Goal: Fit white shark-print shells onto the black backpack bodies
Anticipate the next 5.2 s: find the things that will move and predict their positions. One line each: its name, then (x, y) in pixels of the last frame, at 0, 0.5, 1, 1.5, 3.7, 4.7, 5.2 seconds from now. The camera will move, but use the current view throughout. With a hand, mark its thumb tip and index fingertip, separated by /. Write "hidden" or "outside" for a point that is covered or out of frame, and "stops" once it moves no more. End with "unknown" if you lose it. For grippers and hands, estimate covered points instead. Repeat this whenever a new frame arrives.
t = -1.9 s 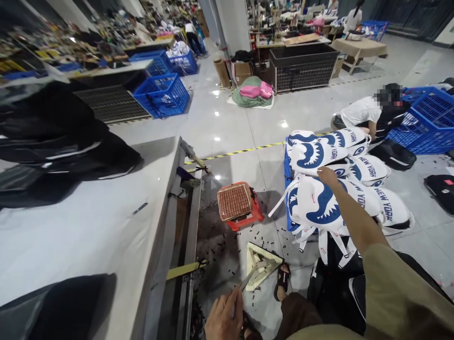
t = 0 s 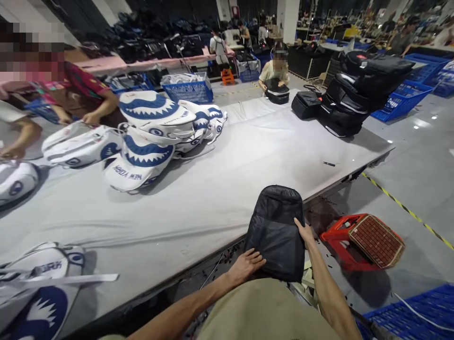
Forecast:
shark-print backpack with black lining: (277, 231) (267, 186) (273, 193) (277, 198) (278, 249) (353, 315) (340, 316)
left hand: (258, 268)/(267, 260) (231, 245)/(244, 235) (232, 201)/(220, 185) (224, 212)/(223, 208) (265, 270)/(275, 273) outside/(442, 316) outside/(418, 318)
right hand: (297, 220)/(298, 224) (286, 198)/(288, 204) (281, 191)/(288, 181) (257, 182)/(270, 178) (311, 271)/(315, 259) outside outside

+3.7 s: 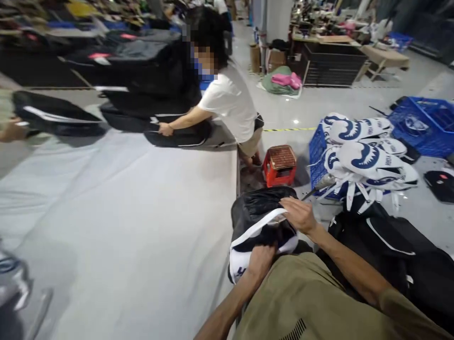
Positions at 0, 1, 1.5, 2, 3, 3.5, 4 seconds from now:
shark-print backpack with black lining: (262, 231) (323, 171) (323, 183) (325, 185) (319, 200) (319, 205) (338, 204)
left hand: (270, 254)/(276, 244) (324, 151)/(318, 157) (328, 159)/(316, 167) (326, 160)/(316, 169) (296, 187)/(290, 196) (296, 198)/(294, 208) (254, 226)/(256, 223)
right hand: (281, 213)/(276, 206) (335, 149)/(338, 161) (335, 156)/(340, 169) (353, 165)/(347, 178) (341, 196)/(351, 195) (341, 212)/(334, 217) (364, 180)/(361, 188)

